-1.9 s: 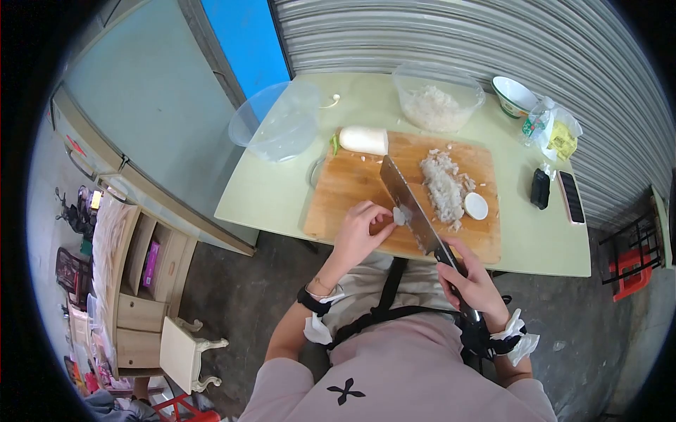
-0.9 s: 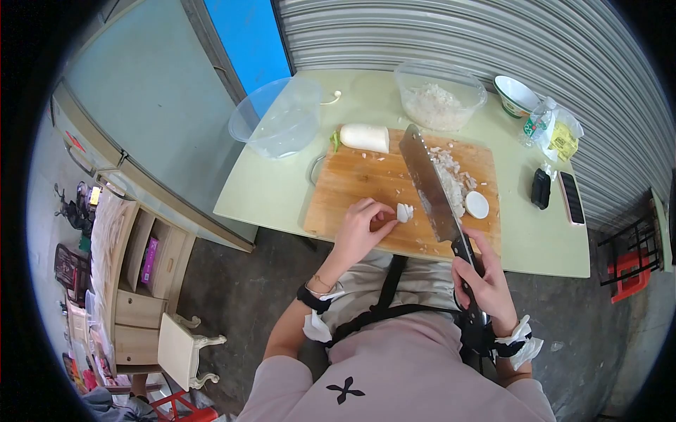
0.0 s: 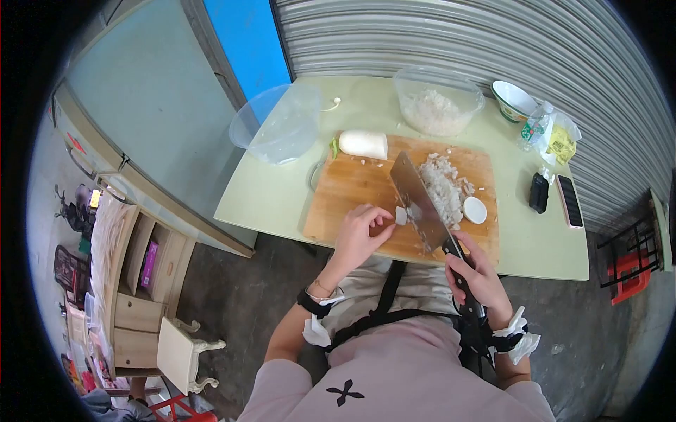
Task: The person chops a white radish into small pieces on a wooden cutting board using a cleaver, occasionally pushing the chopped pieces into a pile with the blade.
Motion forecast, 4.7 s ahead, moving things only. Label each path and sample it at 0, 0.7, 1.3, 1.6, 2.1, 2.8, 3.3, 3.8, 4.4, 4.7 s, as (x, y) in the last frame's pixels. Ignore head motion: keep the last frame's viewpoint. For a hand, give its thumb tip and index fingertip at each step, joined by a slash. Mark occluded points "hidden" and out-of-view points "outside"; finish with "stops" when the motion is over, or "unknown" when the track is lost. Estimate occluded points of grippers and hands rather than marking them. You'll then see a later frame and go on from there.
cleaver with black handle: (427, 216) (431, 210) (421, 207) (420, 212) (429, 202) (442, 197) (429, 204) (424, 207) (428, 204) (438, 200)
small white radish slice: (400, 216) (402, 215) (402, 215) (402, 215) (402, 215) (424, 200) (407, 216) stops
left hand: (392, 226)/(387, 218) (391, 226)/(387, 221) (372, 236)/(355, 229) (369, 253)/(350, 233) stops
right hand: (447, 256)/(447, 231) (449, 253)/(448, 226) (441, 253)/(438, 226) (438, 258)/(436, 230) (450, 262)/(450, 228) (464, 254)/(463, 220) (449, 249)/(449, 222) (439, 252)/(439, 223) (445, 247)/(445, 220) (458, 250)/(457, 221)

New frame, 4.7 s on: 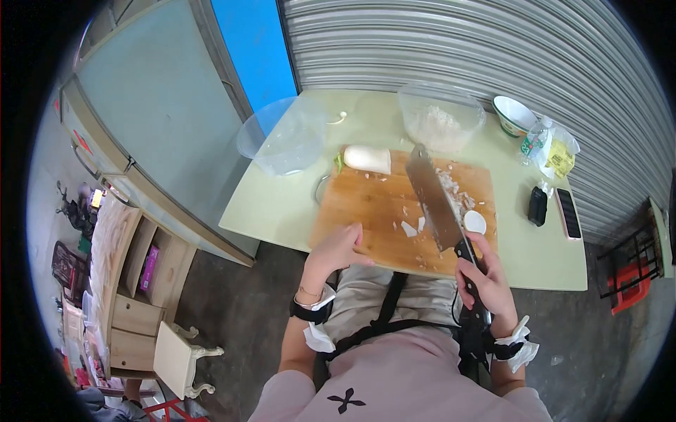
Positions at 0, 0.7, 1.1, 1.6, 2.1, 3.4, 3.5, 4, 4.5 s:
cleaver with black handle: (439, 214) (440, 210) (431, 218) (434, 216) (435, 214) (428, 220) (427, 221) (428, 218) (432, 219)
left hand: (373, 264)/(354, 244) (372, 264)/(354, 242) (371, 263)/(354, 240) (373, 265)/(354, 242) (370, 261)/(354, 239) (372, 262)/(354, 238) (372, 264)/(354, 240) (371, 264)/(356, 240) (403, 252)/(393, 229)
right hand: (458, 262)/(458, 235) (459, 259)/(459, 230) (448, 257)/(449, 232) (450, 254)/(449, 230) (452, 258)/(452, 232) (441, 261)/(441, 235) stops

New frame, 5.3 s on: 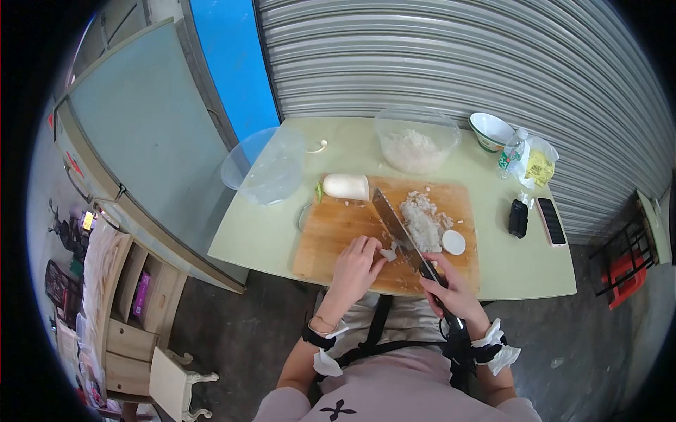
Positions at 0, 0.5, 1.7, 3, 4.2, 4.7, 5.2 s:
cleaver with black handle: (405, 241) (408, 240) (397, 248) (416, 232) (394, 246) (403, 247) (404, 243)
right hand: (421, 282)/(419, 255) (426, 277)/(426, 253) (419, 290)/(417, 262) (441, 281)/(442, 248) (415, 289)/(412, 261) (419, 293)/(422, 261) (430, 288)/(430, 261)

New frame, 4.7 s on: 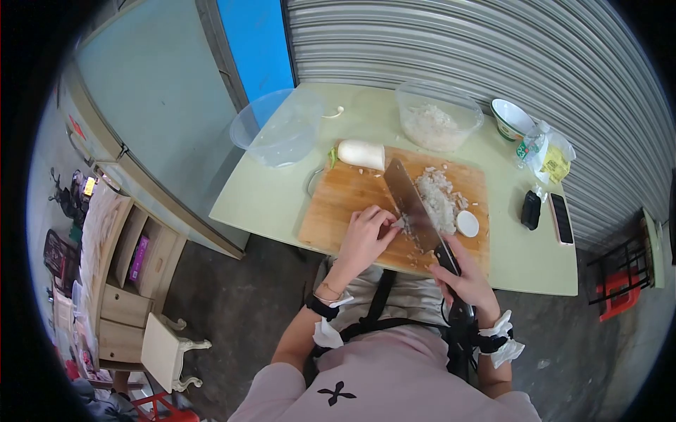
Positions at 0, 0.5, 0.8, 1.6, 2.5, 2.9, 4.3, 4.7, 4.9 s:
cleaver with black handle: (418, 218) (419, 215) (420, 213) (413, 214) (412, 211) (417, 208) (417, 210) (415, 211) (409, 208)
right hand: (430, 269)/(436, 236) (441, 265)/(443, 237) (439, 263)/(444, 234) (435, 265)/(439, 238) (433, 257)/(438, 241) (431, 258)/(437, 238) (431, 260)/(439, 240) (428, 259)/(437, 239) (425, 255)/(433, 235)

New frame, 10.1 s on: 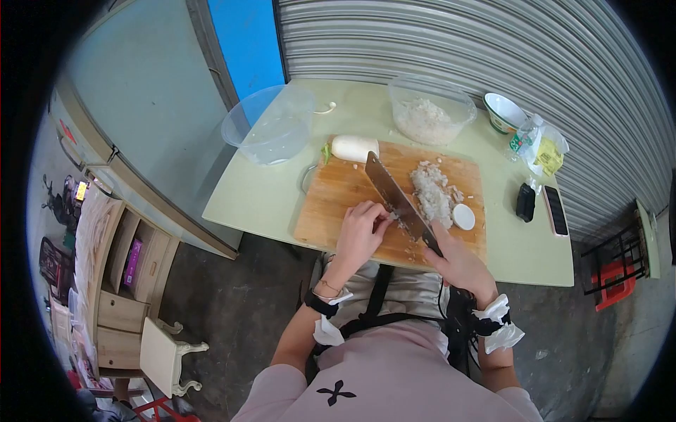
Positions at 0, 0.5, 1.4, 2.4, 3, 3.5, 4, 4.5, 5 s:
right hand: (425, 250)/(429, 224) (430, 255)/(437, 232) (428, 258)/(433, 232) (424, 251)/(429, 227) (429, 254)/(436, 230) (430, 257)/(437, 236) (427, 254)/(435, 233) stops

